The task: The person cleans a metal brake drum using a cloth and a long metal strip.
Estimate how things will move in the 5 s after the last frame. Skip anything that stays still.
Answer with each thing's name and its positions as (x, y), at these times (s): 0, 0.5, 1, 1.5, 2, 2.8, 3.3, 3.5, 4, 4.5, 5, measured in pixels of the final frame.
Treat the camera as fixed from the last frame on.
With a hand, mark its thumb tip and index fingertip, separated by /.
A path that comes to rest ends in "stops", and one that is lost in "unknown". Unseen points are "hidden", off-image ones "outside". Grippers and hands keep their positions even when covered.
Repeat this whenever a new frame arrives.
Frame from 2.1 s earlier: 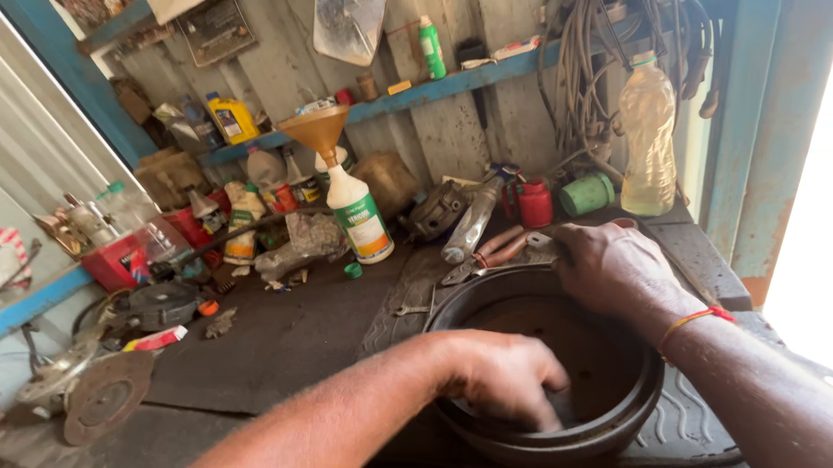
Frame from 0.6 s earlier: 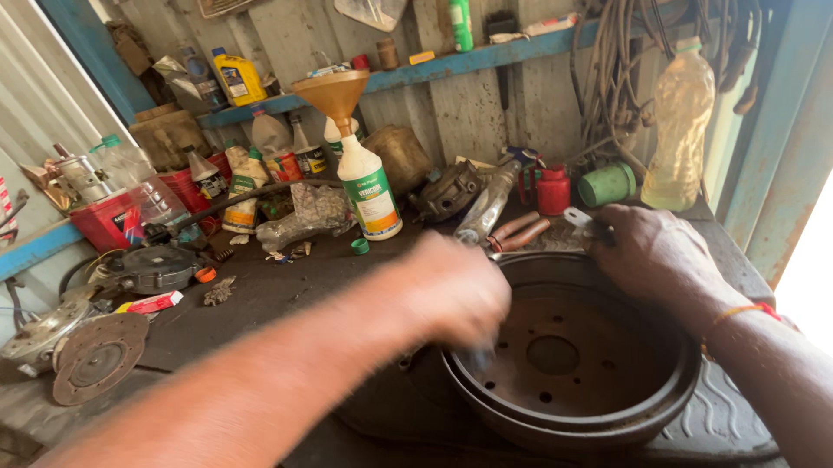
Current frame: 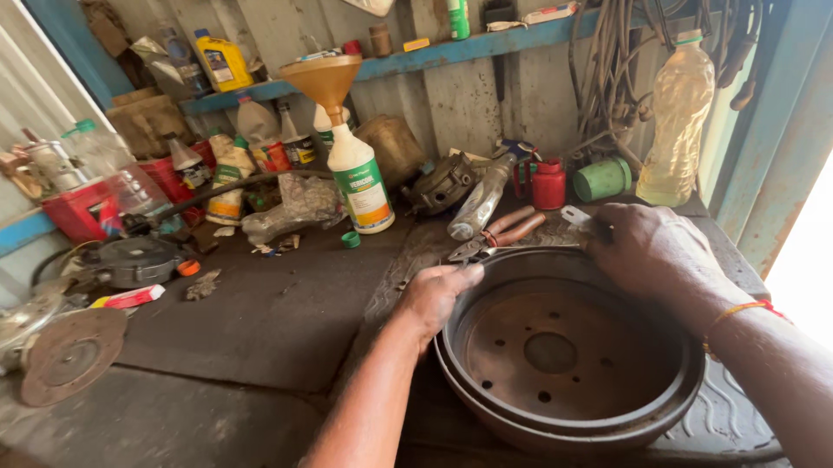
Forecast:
long flat metal strip: (583, 220) (564, 223) (533, 252) (587, 330) (611, 320) (617, 306) (624, 310) (624, 309) (680, 291) (642, 277) (640, 304)
left hand: (476, 269)/(479, 277) (476, 278)/(477, 290) (476, 274)/(477, 293) (474, 271)/(474, 292) (475, 274)/(477, 289) (474, 267)/(473, 296) (476, 268)/(474, 296) (476, 268)/(474, 294) (486, 284)/(473, 300) (466, 275)/(446, 287) (474, 283)/(471, 275)
right hand: (582, 236)/(593, 217) (563, 233)/(570, 228) (523, 266)/(533, 237) (514, 347)/(485, 320) (518, 338)/(493, 309) (511, 338)/(506, 334) (511, 337)/(504, 337) (510, 341)/(501, 337) (537, 328)/(524, 301) (549, 282)/(548, 257) (530, 335)/(503, 305)

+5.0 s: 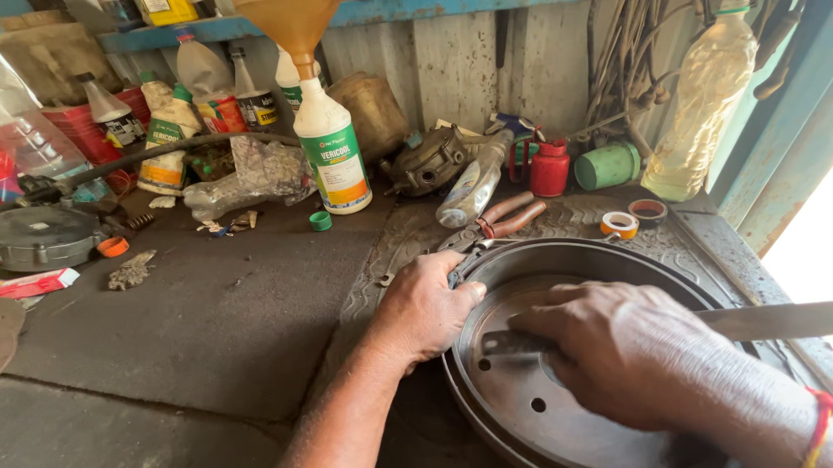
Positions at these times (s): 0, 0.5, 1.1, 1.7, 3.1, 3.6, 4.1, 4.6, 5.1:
long flat metal strip: (696, 326) (695, 348) (711, 337) (702, 345) (713, 363) (719, 365) (714, 355) (716, 359) (683, 311)
left hand: (481, 287)/(474, 274) (488, 279)/(489, 274) (488, 280)/(489, 275) (488, 278)/(495, 272) (487, 276)/(490, 274) (489, 276)/(492, 276) (486, 275)/(490, 274) (488, 276)/(492, 277) (489, 278)/(453, 297)
right hand: (553, 355)/(516, 315) (556, 376)/(520, 365) (552, 392)/(532, 390) (549, 372)/(524, 357) (562, 389)/(550, 388) (567, 398)/(557, 398) (571, 385)/(560, 394) (576, 397)/(550, 397) (607, 282)/(613, 243)

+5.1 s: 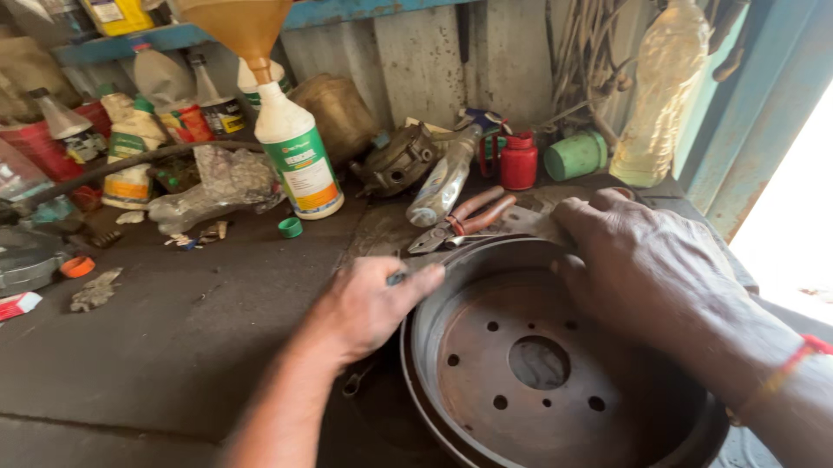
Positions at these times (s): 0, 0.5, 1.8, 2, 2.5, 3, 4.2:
long flat metal strip: (632, 296) (615, 264) (629, 339) (629, 332) (625, 339) (628, 336) (612, 297)
small dark cloth: (397, 277) (412, 249) (420, 263) stops
left hand: (441, 277)/(410, 298) (432, 261)/(417, 269) (438, 265)/(430, 267) stops
right hand: (556, 272)/(562, 231) (631, 290)/(634, 269) (484, 385)/(451, 348) (482, 385)/(446, 351) (483, 388)/(458, 360) (493, 389)/(454, 366) (491, 359)/(460, 345)

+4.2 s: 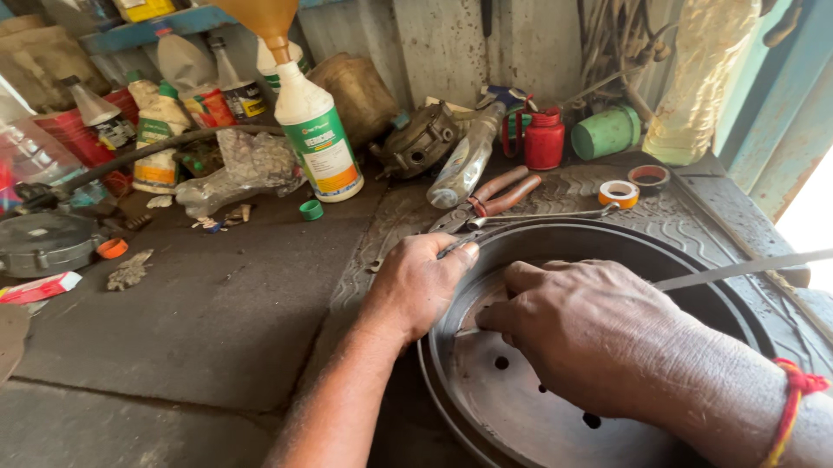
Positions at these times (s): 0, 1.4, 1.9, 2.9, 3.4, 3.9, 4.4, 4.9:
long flat metal strip: (661, 286) (526, 185) (542, 176) (501, 203) (521, 196) (514, 200) (497, 203) (497, 205)
small dark cloth: (454, 244) (535, 266) (507, 257) (473, 377) (471, 342) (610, 314) (588, 358) (524, 417)
left hand: (473, 247)/(466, 249) (514, 203)/(525, 245) (474, 182)/(515, 165) (448, 197)/(477, 178) (459, 204)/(478, 183) (458, 199)/(488, 198) (448, 203)/(483, 190) (454, 199)/(480, 186)
right hand: (528, 346)/(494, 332) (564, 215)/(546, 160) (522, 289)/(513, 204) (511, 394)/(501, 377) (486, 358)/(458, 334) (603, 305)/(588, 302) (643, 357)/(648, 344) (551, 443)/(528, 454)

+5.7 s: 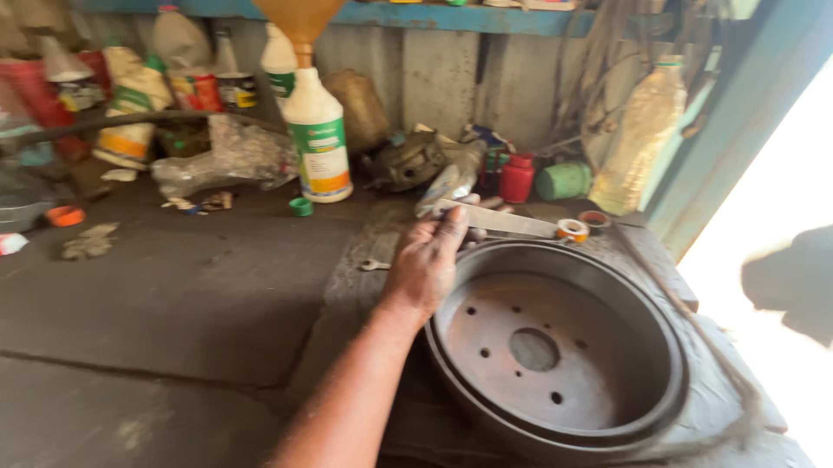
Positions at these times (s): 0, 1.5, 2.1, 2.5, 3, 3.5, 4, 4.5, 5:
long flat metal strip: (500, 221) (498, 223) (497, 222) (501, 224) (496, 222) (503, 226) (499, 224) (499, 220) (521, 207)
small dark cloth: hidden (598, 413) (591, 414) (617, 397) (575, 369) (535, 342) (526, 399) (657, 457) hidden
right hand: (630, 277)/(602, 257) (612, 412)/(592, 426) (592, 399)/(578, 419) (635, 363)/(610, 367) (691, 247)/(663, 228) (539, 319)/(515, 300) (547, 407)/(526, 406) (653, 391)/(635, 391) (750, 282)/(759, 245)

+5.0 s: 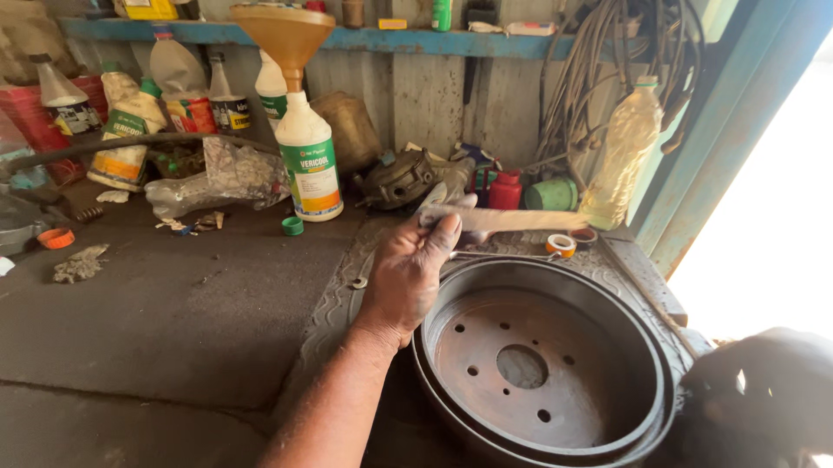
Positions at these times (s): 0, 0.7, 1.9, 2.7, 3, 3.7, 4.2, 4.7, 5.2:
long flat metal strip: (505, 220) (536, 316) (602, 332) (530, 387) (635, 352) (628, 352) (626, 363) (625, 374) (621, 377)
left hand: (453, 218)/(472, 206) (445, 212)/(464, 228) (458, 230)/(468, 242) (457, 231)/(468, 239) (456, 229)/(465, 233) (455, 229)/(464, 240) (460, 228)/(470, 233) (462, 229)/(471, 236) (454, 228)/(464, 241)
right hand: (729, 291)/(736, 254) (550, 348)/(518, 304) (529, 356)/(498, 349) (574, 395)/(542, 385) (570, 394)/(537, 383) (573, 395)/(543, 387) (554, 394)/(525, 381) (553, 404)/(522, 394) (543, 398)/(517, 384)

